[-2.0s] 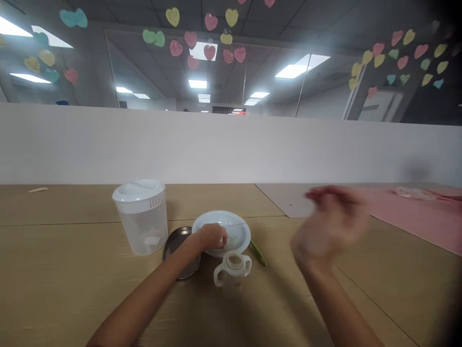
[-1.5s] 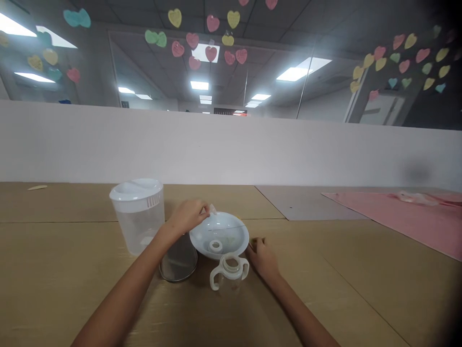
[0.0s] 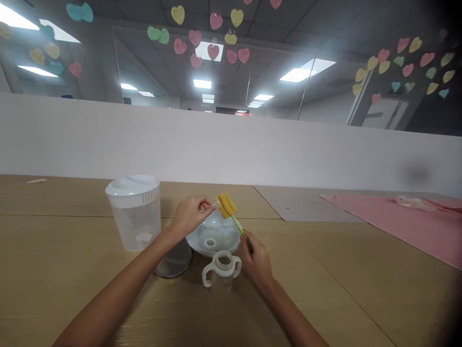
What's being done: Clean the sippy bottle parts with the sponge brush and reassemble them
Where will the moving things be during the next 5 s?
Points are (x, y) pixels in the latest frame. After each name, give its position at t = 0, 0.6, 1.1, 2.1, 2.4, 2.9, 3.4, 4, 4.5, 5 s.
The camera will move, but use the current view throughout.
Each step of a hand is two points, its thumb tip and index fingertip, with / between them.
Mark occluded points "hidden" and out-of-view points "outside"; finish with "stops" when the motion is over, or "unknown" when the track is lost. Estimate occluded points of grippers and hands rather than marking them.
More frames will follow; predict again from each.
yellow sponge brush with green handle: (235, 220) (237, 219) (235, 219) (235, 218) (229, 224) (226, 236) (236, 221) stops
clear straw with disc and white weight: (214, 206) (189, 208) (164, 240) (162, 244) stops
clear bottle cap: (226, 237) (226, 237) (226, 237) (209, 219) (202, 202) (201, 226) (180, 207) (177, 238) stops
left hand: (215, 206)/(210, 208) (194, 202)/(190, 204) (181, 229)/(177, 227) (206, 227)/(208, 217) (203, 204)/(205, 194) (213, 211)/(205, 229) (175, 209)/(188, 197) (181, 238)/(185, 223) (187, 224)/(192, 207) (222, 237)/(224, 239)
right hand: (243, 236)/(237, 232) (247, 236)/(241, 230) (245, 236)/(240, 234) (246, 235)/(242, 235) (242, 240)/(238, 236) (242, 247)/(237, 238) (247, 239)/(243, 228) stops

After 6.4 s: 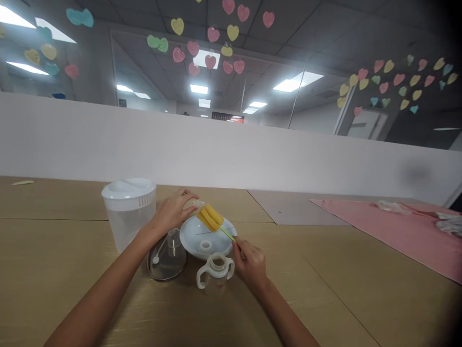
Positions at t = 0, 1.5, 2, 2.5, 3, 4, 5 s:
yellow sponge brush with green handle: (222, 228) (226, 226) (224, 227) (223, 228) (223, 227) (239, 219) (229, 230)
clear silicone nipple: (194, 205) (171, 254) (170, 257) stops
white screw collar ring: (206, 247) (206, 247) (206, 247) (206, 247) (206, 247) (213, 209) (212, 206)
left hand: (197, 205)/(198, 199) (172, 253)/(175, 247) (171, 254)/(173, 251) (171, 249)/(174, 249) (199, 226)/(192, 229) (210, 203)/(213, 201) (209, 202)/(213, 197)
right hand: (235, 243)/(232, 238) (238, 241)/(234, 237) (237, 242)/(235, 238) (237, 242)/(234, 238) (236, 242)/(234, 238) (246, 236)/(242, 232) (239, 243)/(235, 239)

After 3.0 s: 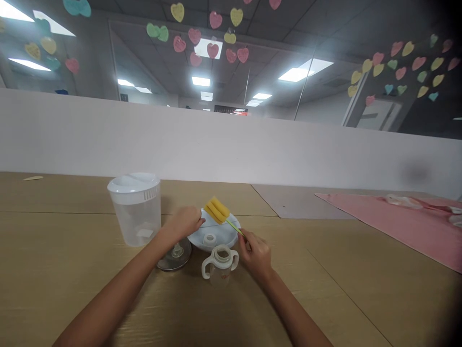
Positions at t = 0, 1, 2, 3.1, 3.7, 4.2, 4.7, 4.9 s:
yellow sponge brush with green handle: (227, 221) (244, 213) (233, 223) (235, 218) (237, 216) (239, 215) (230, 219) (223, 216)
white screw collar ring: (209, 239) (217, 202) (217, 199) (177, 246) (177, 249) (176, 253) stops
clear sippy bottle with white handles: (220, 264) (220, 264) (220, 264) (220, 264) (220, 264) (225, 264) (197, 203) (194, 201)
left hand: (204, 219)/(197, 222) (214, 197)/(217, 195) (213, 196)/(217, 191) (184, 245)/(184, 235) (231, 268)/(233, 246) (230, 281)/(233, 255) (206, 208)/(207, 193) (201, 205)/(205, 191)
right hand: (241, 235)/(238, 231) (250, 229)/(246, 226) (244, 236)/(239, 232) (244, 233)/(241, 230) (247, 231)/(243, 228) (248, 231)/(244, 228) (245, 239)/(241, 230) (244, 240)/(236, 229)

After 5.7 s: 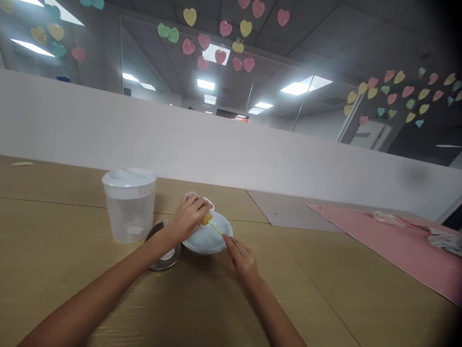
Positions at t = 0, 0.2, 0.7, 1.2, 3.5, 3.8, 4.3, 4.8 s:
yellow sponge brush with green handle: (213, 227) (214, 227) (240, 212) (246, 220) (234, 245) stops
clear straw with disc and white weight: (157, 244) (157, 244) (157, 244) (157, 244) hidden (191, 203) (202, 224) (204, 227)
clear sippy bottle with white handles: (198, 206) (205, 211) (183, 192) (193, 201) (212, 272) stops
thin wire straw brush: (211, 227) (211, 227) (211, 227) (211, 227) (223, 230) (219, 239) (210, 246) (210, 242)
left hand: (200, 216)/(214, 210) (202, 221)/(218, 214) (188, 202)/(200, 199) (200, 208)/(203, 185) (172, 213)/(170, 215) (183, 201)/(183, 205) (200, 218)/(208, 222) (202, 222)/(206, 227)
right hand: (233, 247)/(225, 233) (230, 248)/(224, 234) (250, 236)/(246, 225) (251, 232)/(248, 226) (234, 235)/(230, 231) (229, 259)/(221, 251) (212, 297)/(209, 303) (211, 290)/(210, 294)

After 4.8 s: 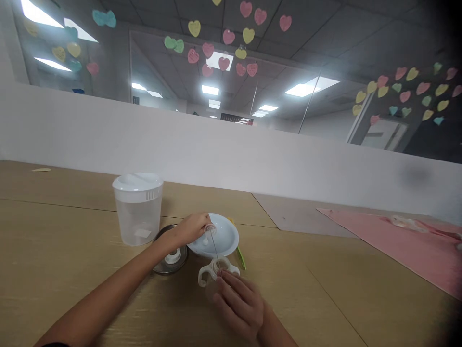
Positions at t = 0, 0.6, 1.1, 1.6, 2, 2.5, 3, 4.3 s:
clear straw with disc and white weight: (209, 231) (209, 233) (209, 232) (214, 232) (218, 239) (223, 248) (219, 239) (218, 233)
thin wire straw brush: (215, 247) (215, 246) (216, 247) (220, 248) (223, 251) (227, 253) (224, 249) (227, 246)
left hand: (206, 226)/(211, 231) (205, 226)/(212, 231) (206, 228)/(211, 233) (211, 229)/(213, 237) (217, 235)/(216, 243) (218, 243)/(216, 252) (215, 238)/(215, 244) (217, 234)/(221, 235)
right hand: (217, 297)/(215, 300) (219, 296)/(215, 300) (218, 295)/(214, 297) (227, 287)/(219, 286) (226, 285)/(219, 285) (229, 267)/(219, 263) (230, 266)/(224, 259) (237, 260)/(232, 259)

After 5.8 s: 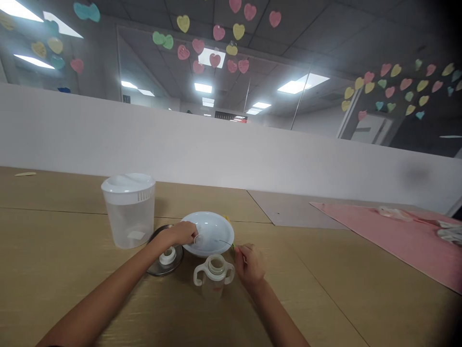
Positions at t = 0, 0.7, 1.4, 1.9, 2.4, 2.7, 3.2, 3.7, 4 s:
clear straw with disc and white weight: (198, 233) (213, 219) (222, 232) (220, 255) (216, 261) (216, 261) (216, 261) hidden hidden
clear silicone nipple: hidden hidden hidden hidden (168, 251) (176, 252) (195, 254) (222, 257) (212, 260)
white screw collar ring: (167, 256) (167, 256) (167, 256) (167, 256) (167, 256) (167, 257) (193, 236) (226, 270) (215, 271)
thin wire straw brush: (225, 243) (223, 236) hidden hidden (214, 233) (214, 235) (219, 236) hidden hidden
left hand: (191, 238)/(190, 244) (216, 219)/(214, 228) (225, 232)/(219, 244) (213, 254)/(219, 259) (176, 247)/(181, 238) (167, 252)/(173, 247) (188, 232)/(194, 238) (219, 259)/(218, 253) (208, 255)/(206, 243)
right hand: (237, 248)/(235, 249) (233, 238)/(232, 243) (232, 239)/(231, 245) (232, 239)/(231, 245) (236, 238)/(236, 241) (236, 238)/(235, 239) (241, 242)/(235, 234) (219, 272)/(231, 250) (215, 276)/(222, 258)

